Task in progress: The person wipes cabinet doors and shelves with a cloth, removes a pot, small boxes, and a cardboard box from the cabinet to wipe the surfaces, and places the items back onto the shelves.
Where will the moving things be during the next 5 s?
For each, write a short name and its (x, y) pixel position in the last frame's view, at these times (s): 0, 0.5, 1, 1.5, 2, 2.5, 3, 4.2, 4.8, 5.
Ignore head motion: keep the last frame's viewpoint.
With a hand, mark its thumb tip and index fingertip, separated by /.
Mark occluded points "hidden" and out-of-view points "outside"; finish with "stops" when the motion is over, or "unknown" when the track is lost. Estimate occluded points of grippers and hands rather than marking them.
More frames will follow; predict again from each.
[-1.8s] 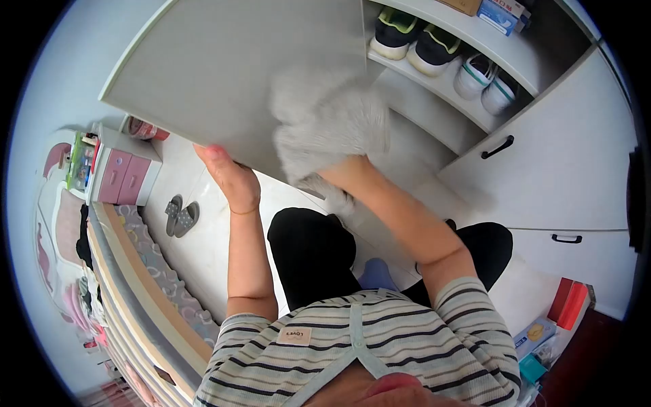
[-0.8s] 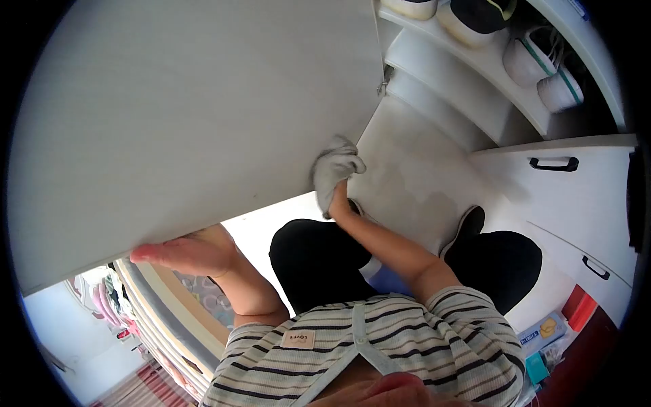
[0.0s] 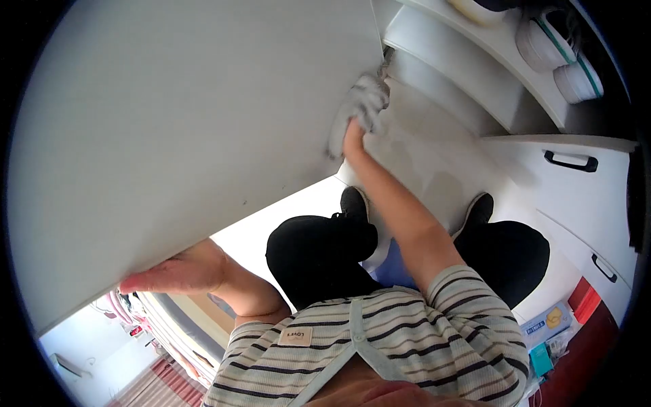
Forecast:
gray cleaning cloth: (363, 107) (346, 160) (287, 281) (504, 349) (474, 312) (312, 363) (619, 159) (506, 155) (395, 86) (418, 112)
white cabinet door: (203, 127) (207, 125) (130, 166) (571, 245) hidden (622, 128) hidden (605, 81) (531, 79) (519, 79)
left hand: (124, 291)/(99, 226) (128, 293)/(103, 228) (193, 292)/(179, 207) (455, 381)/(492, 387) (444, 329)/(450, 322) (224, 384)/(246, 337) unknown
right hand: (348, 104)/(353, 97) (342, 142)/(335, 144) (261, 308)/(248, 258) (488, 334)/(503, 268) (484, 314)/(498, 285) (554, 263)/(566, 181) (524, 248)/(547, 188) (581, 219)/(569, 163) (607, 280)/(612, 199) (612, 278)/(617, 202)

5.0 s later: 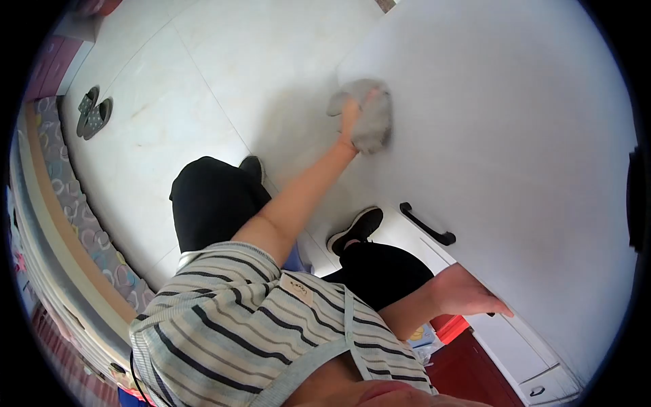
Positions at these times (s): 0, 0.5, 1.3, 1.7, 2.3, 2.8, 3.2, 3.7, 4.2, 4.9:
gray cleaning cloth: (368, 116) (354, 65) (347, 142) (404, 211) (373, 215) (263, 234) (226, 201) (420, 335) (544, 352) (559, 286)
white cabinet door: (493, 148) (477, 143) (476, 149) (511, 179) (485, 108) outside outside outside stops
white cabinet door: (531, 300) (531, 300) (531, 300) (531, 300) (531, 300) (531, 300) (531, 300) (531, 300) (531, 300) (520, 293)
left hand: (376, 88)/(374, 83) (363, 36)/(358, 35) (350, 115)/(350, 115) (420, 203)/(421, 188) (387, 228)/(385, 194) (265, 227)/(251, 195) (182, 187)/(178, 147) (406, 359)/(431, 338) (521, 254)/(547, 223) (516, 239)/(540, 214)
right hand: (514, 311)/(523, 261) (515, 317)/(531, 275) (520, 308)/(532, 260) (524, 283)/(530, 236) (473, 336)/(495, 269) (268, 332)/(312, 294) (398, 297)/(425, 260) (412, 334)/(441, 304) (541, 333)/(542, 351) (542, 294)/(561, 295)

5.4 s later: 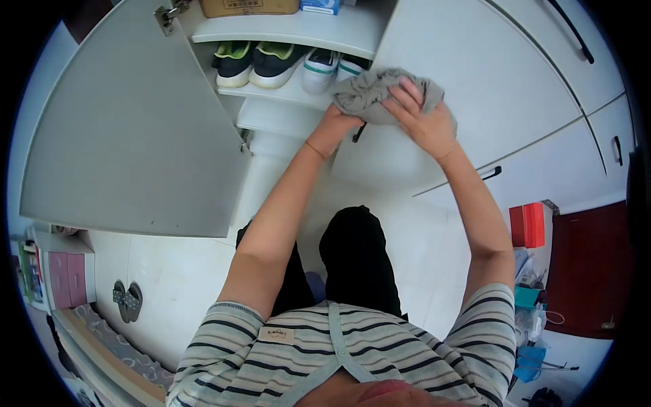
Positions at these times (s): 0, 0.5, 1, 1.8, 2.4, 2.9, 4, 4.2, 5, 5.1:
gray cleaning cloth: (378, 96) (371, 118) (498, 151) (352, 106) (332, 155) (434, 106) (352, 184) (344, 176) (426, 172) (463, 162)
white cabinet door: (448, 92) (461, 112) (434, 137) (455, 122) (460, 109) (417, 126) (432, 124) (433, 120) (449, 108) (448, 106)
left hand: (361, 123)/(367, 92) (334, 89)/(354, 81) (362, 103)/(362, 85) (306, 89)/(329, 84) (290, 88)/(307, 87) (325, 90)/(337, 88) (356, 107)/(352, 96) (355, 109)/(353, 98) (373, 105)/(366, 81) (373, 110)/(365, 83)
right hand: (406, 111)/(389, 93) (391, 132)/(379, 123) (483, 150)/(498, 143) (370, 119)/(365, 108) (346, 162)/(340, 152) (438, 128)/(449, 112) (363, 173)/(354, 170) (343, 160)/(335, 157) (438, 165)/(441, 164) (465, 162)/(471, 159)

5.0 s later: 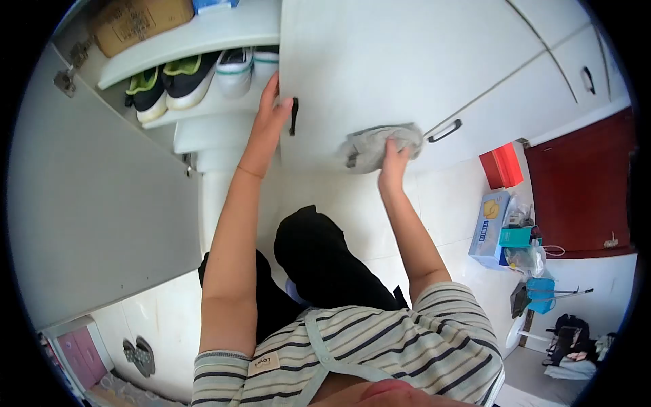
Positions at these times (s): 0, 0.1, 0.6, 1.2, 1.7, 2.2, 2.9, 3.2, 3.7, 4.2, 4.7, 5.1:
gray cleaning cloth: (378, 146) (416, 127) (564, 124) (574, 68) (578, 274) (583, 270) (482, 212) (491, 146) (389, 192) (413, 166) (370, 182) (365, 180)
white cabinet door: (387, 71) (384, 70) (400, 99) (463, 143) (450, 186) (487, 173) (488, 187) stops
left hand: (291, 96)/(281, 70) (293, 101)/(280, 73) (319, 172)/(309, 150) (400, 263)/(394, 246) (429, 278)/(427, 261) (458, 280)/(458, 268) (356, 225)/(363, 198) (338, 200)/(335, 168) (283, 176)/(267, 142) (271, 180)/(253, 147) (263, 203)/(251, 169) (276, 208)/(271, 171)
right hand: (389, 135)/(393, 132) (418, 126)/(424, 121) (552, 115)/(558, 102) (563, 59)/(556, 45) (590, 239)/(596, 189) (589, 278)/(596, 254) (479, 214)/(473, 191) (526, 98)/(516, 72) (407, 177)/(406, 167) (417, 167)/(415, 156) (372, 188)/(374, 181) (366, 186)/(366, 175)

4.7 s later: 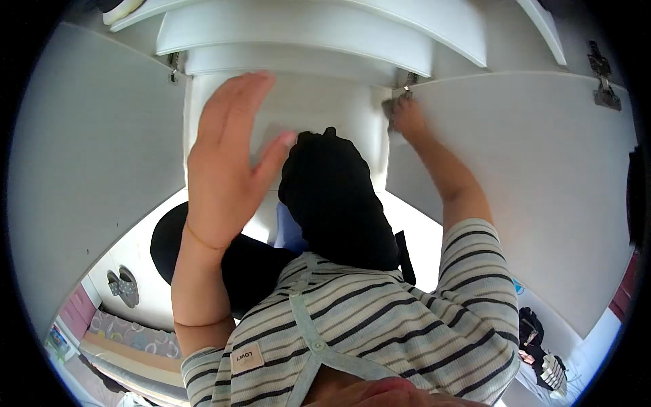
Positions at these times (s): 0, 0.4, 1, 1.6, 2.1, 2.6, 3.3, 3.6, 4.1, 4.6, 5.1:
gray cleaning cloth: (395, 110) (387, 106) (471, 202) (575, 263) (550, 161) (536, 153) hidden hidden hidden hidden hidden
left hand: (277, 130)/(266, 73) (295, 137)/(299, 79) (343, 138)/(346, 80) (305, 103)/(289, 55) (297, 91)/(276, 44) (305, 80)/(287, 31) (379, 8)/outside unknown
right hand: (395, 117)/(398, 110) (386, 112)/(388, 100) (477, 213)/(476, 194) (586, 243)/(601, 219) (575, 141)/(579, 109) (559, 129)/(563, 98) unknown

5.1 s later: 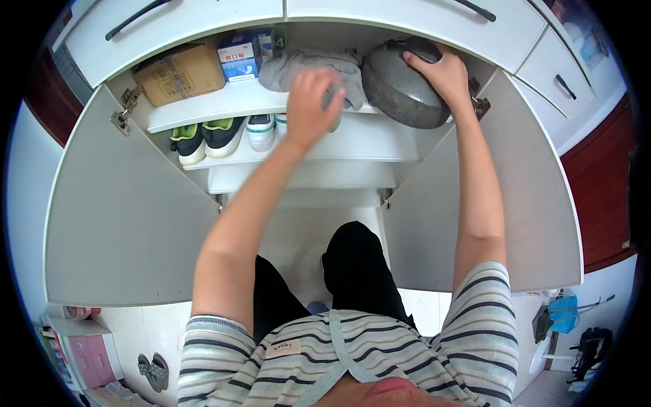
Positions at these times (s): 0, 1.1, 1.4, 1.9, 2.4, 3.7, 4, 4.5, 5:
gray cleaning cloth: (315, 77) (315, 77) (306, 78) (387, 53) (362, 80) (289, 80) stops
dark gray metal pot: (407, 83) (291, 254) (282, 255) hidden hidden (286, 257) (286, 259) (314, 230) (389, 123)
left hand: (344, 90)/(340, 80) (272, 242)/(282, 223) (253, 244)/(266, 228) unknown
right hand: (405, 55)/(426, 39) (299, 212)/(293, 147) (316, 72)/(316, 59) (386, 42)/(398, 37) (367, 77)/(371, 69) (271, 78)/(265, 68) (274, 170)/(263, 121) (345, 285)/(376, 209) (442, 151)/(456, 128)

